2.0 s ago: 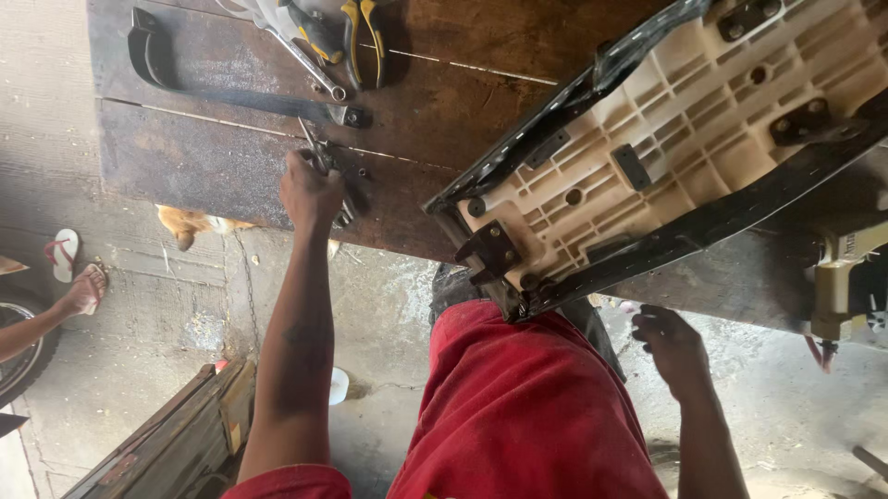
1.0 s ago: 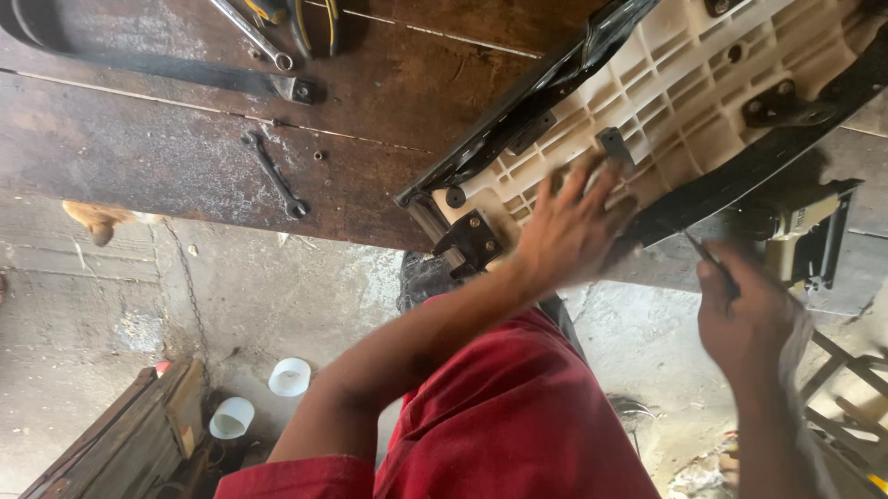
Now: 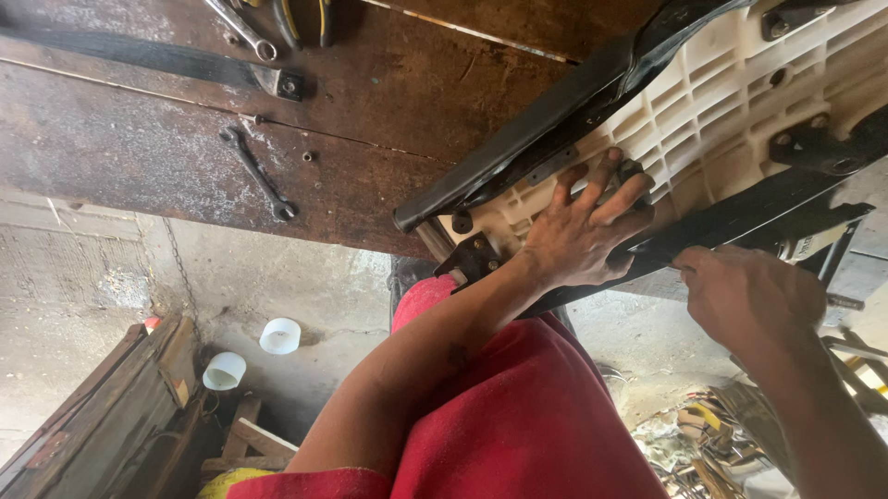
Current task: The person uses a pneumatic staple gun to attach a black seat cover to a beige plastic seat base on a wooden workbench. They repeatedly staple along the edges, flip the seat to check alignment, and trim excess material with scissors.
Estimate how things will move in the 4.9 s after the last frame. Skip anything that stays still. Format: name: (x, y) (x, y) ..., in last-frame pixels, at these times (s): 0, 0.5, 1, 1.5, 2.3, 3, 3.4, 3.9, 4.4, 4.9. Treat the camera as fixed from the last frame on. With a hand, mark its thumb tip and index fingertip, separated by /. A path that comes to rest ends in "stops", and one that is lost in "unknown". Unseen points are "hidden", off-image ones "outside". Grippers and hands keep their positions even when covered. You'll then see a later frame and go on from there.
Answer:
beige plastic seat base with black cover: (702, 130) (703, 138) (698, 142) (703, 127) (702, 127) (703, 136) (699, 143) (717, 115) (726, 131) (726, 118)
thin metal screwdriver: (680, 268) (678, 271) (723, 304) (741, 293) (679, 289) (725, 294) (646, 298) (651, 284) (667, 294) (683, 304)
left hand: (621, 263)/(646, 217) (622, 266)/(647, 222) (618, 266)/(648, 223) (621, 262)/(646, 217) (628, 262)/(646, 219) (624, 272)/(642, 236) (627, 276)/(640, 238) (582, 280)/(617, 229) (582, 280)/(612, 235) (586, 278)/(614, 236)
right hand: (695, 271)/(680, 263) (696, 278)/(681, 265) (676, 294)/(669, 278) (684, 276)/(679, 268) (664, 289)/(668, 281) (657, 285)/(655, 278) (636, 290)/(643, 282) (640, 284)/(651, 277) (640, 288)/(643, 285) (621, 286)/(631, 282)

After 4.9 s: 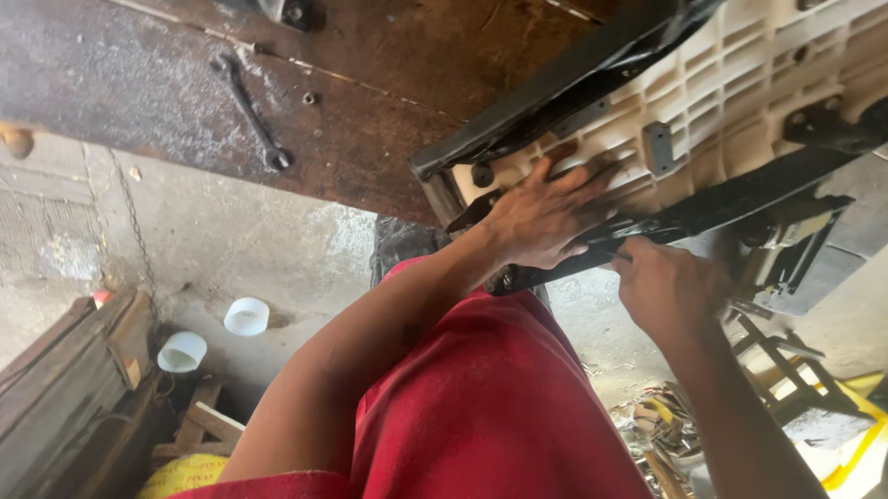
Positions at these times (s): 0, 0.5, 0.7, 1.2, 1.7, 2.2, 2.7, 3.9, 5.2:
thin metal screwdriver: (680, 283) (655, 292) (622, 284) (642, 282) (627, 272) (652, 308) (615, 280) (605, 275) (586, 264)
left hand: (586, 254)/(615, 213) (588, 240)/(620, 216) (585, 258)/(614, 218) (581, 259)/(617, 216) (593, 251)/(622, 209) (580, 249)/(616, 213) (576, 250)/(615, 212) (587, 255)/(618, 215) (563, 241)/(594, 206)
right hand: (619, 263)/(629, 260) (612, 282)/(617, 273) (607, 265)/(616, 263) (605, 269)/(620, 268) (604, 272)/(624, 268) (597, 269)/(610, 272) (596, 266)/(604, 268) (596, 275)/(607, 273) (565, 250)/(574, 270)

